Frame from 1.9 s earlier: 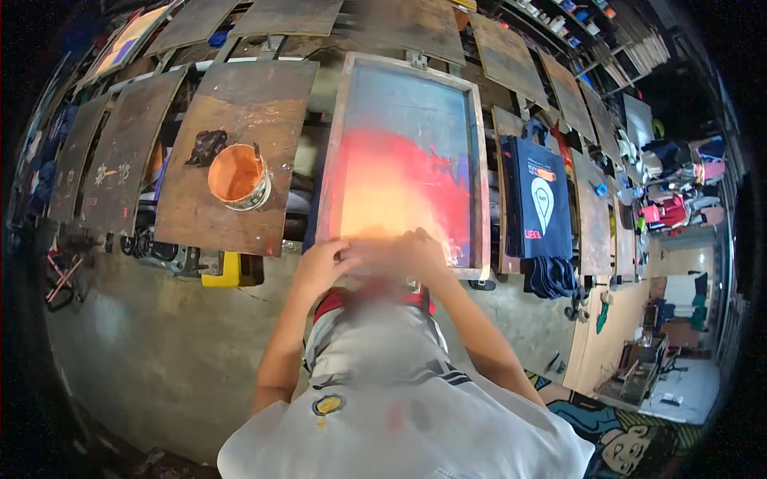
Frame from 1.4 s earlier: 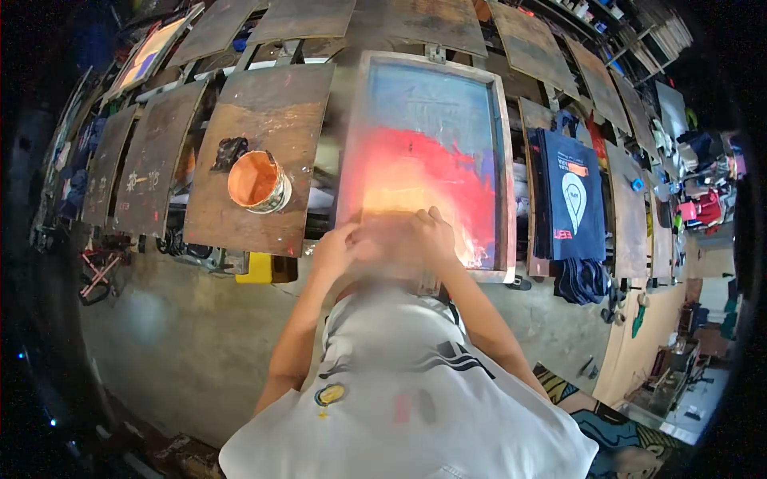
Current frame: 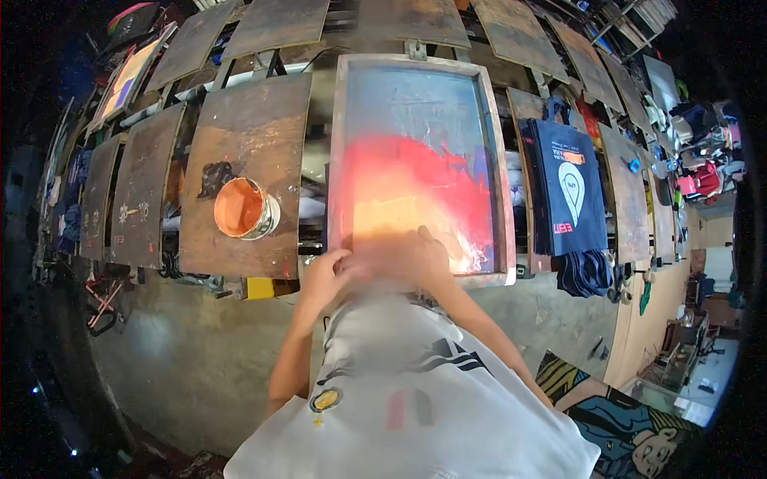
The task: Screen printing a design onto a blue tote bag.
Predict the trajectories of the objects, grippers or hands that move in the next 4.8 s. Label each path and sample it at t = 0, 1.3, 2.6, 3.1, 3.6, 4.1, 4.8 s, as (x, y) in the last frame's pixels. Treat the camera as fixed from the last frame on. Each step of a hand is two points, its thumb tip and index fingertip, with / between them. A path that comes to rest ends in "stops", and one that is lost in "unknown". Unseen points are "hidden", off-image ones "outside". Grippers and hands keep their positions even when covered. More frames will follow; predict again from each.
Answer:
wooden squeegee with orange blade: (385, 249) (380, 244) (381, 262) (383, 268) (376, 241) (459, 216) (395, 196)
left hand: (360, 271)/(347, 256) (358, 271)/(344, 257) (359, 290)/(346, 276) (359, 291)/(345, 275) (362, 245)/(351, 227) (471, 203)/(462, 188) (409, 166)/(393, 167)
right hand: (404, 262)/(405, 248) (397, 253)/(400, 245) (400, 277)/(398, 261) (402, 278)/(400, 264) (413, 247)/(407, 232) (445, 248)/(469, 223) (416, 214)/(423, 199)

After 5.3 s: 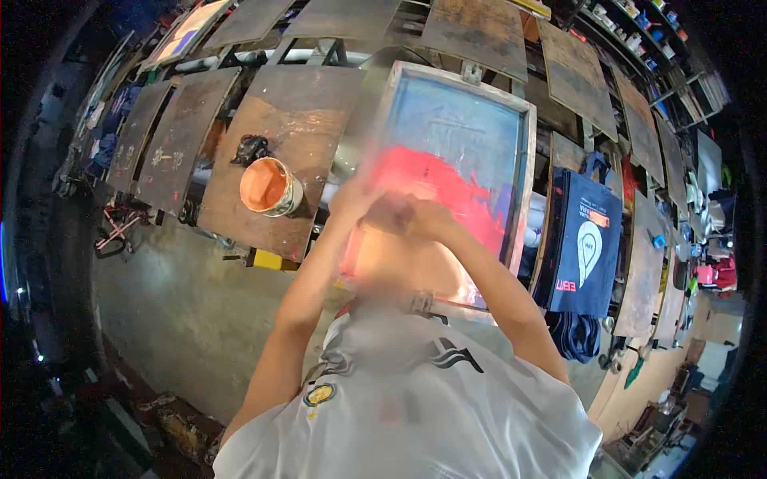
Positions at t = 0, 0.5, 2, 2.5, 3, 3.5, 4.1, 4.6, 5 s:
wooden squeegee with orange blade: (386, 214) (450, 226) (389, 227) (436, 230) (442, 230) (382, 216) (399, 215) (447, 225) (390, 221)
left hand: (387, 190)/(368, 189) (474, 212)/(467, 194) (380, 237)/(377, 212) (423, 229)/(436, 211) (425, 233)/(446, 217) (378, 224)/(373, 197) (390, 216)/(387, 191) (431, 228)/(449, 207) (388, 227)/(383, 201)
right hand: (412, 228)/(409, 202) (444, 256)/(469, 235) (410, 251)/(410, 226) (439, 260)/(453, 248) (433, 262)/(456, 253) (401, 228)/(403, 206) (413, 232)/(422, 215) (452, 251)/(467, 240) (410, 236)/(414, 214)

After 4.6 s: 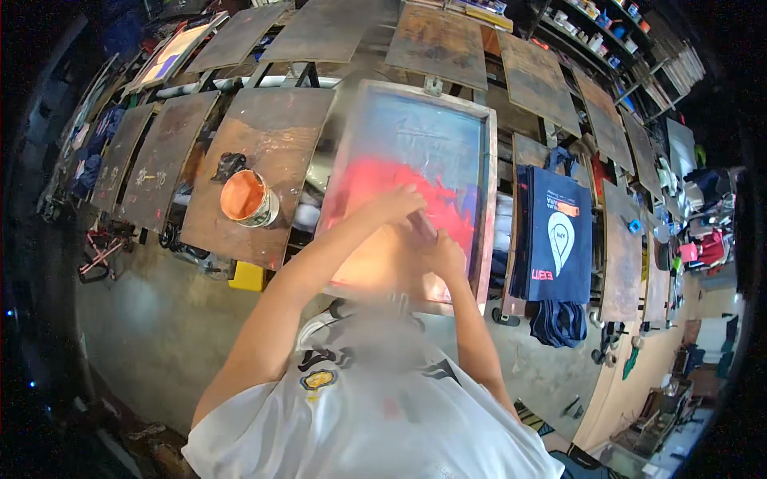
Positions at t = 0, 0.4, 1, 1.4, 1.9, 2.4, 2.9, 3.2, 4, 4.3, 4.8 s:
wooden squeegee with orange blade: (418, 226) (363, 225) (372, 214) (355, 225) (346, 236) (361, 227) (379, 222) (353, 243) (393, 237) (412, 241) (379, 231)
left hand: (403, 231)/(419, 210) (362, 231)/(356, 207) (368, 216)/(364, 194) (350, 231)/(340, 208) (343, 245)/(327, 222) (355, 237)/(344, 214) (372, 229)/(362, 207) (347, 246)/(343, 222) (384, 238)/(398, 216) (398, 241)/(412, 219) (368, 232)/(381, 209)
right hand: (425, 250)/(439, 239) (384, 238)/(386, 218) (387, 229)/(396, 212) (375, 234)/(375, 214) (368, 236)/(362, 218) (381, 235)/(383, 217) (399, 232)/(401, 210) (374, 255)/(378, 233) (392, 264)/(416, 248) (411, 263)/(433, 246) (381, 252)/(402, 238)

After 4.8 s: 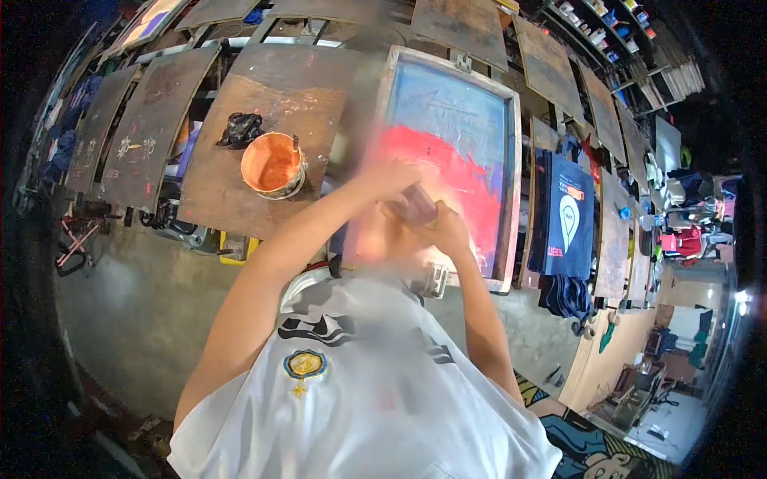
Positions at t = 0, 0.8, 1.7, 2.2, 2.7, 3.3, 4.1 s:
wooden squeegee with orange blade: (413, 205) (401, 189) (396, 214) (408, 188) (417, 193) (435, 208) (394, 203)
left hand: (401, 205)/(416, 182) (395, 191)/(389, 165) (391, 219)/(383, 190) (340, 218)/(333, 203) (336, 220)/(334, 207) (350, 212)/(347, 196) (343, 219)/(340, 211)
right hand: (416, 227)/(436, 214) (416, 206)/(422, 182) (415, 223)/(420, 202) (423, 207)/(433, 182) (431, 216)/(439, 192) (443, 230)/(458, 206) (417, 223)/(418, 197)

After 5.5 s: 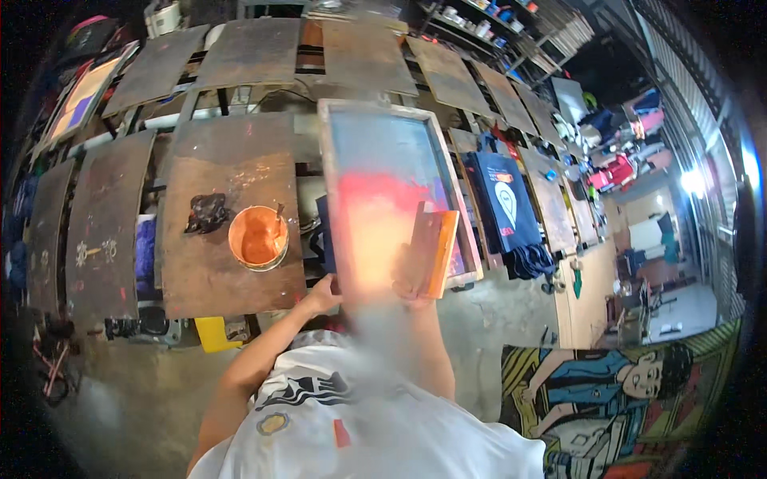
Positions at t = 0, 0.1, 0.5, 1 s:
wooden squeegee with orange blade: (431, 251) (438, 256) (415, 246) (373, 236)
right hand: (433, 257)/(404, 245) (440, 259)/(411, 251) (406, 262)/(407, 258) (373, 255)/(385, 245)

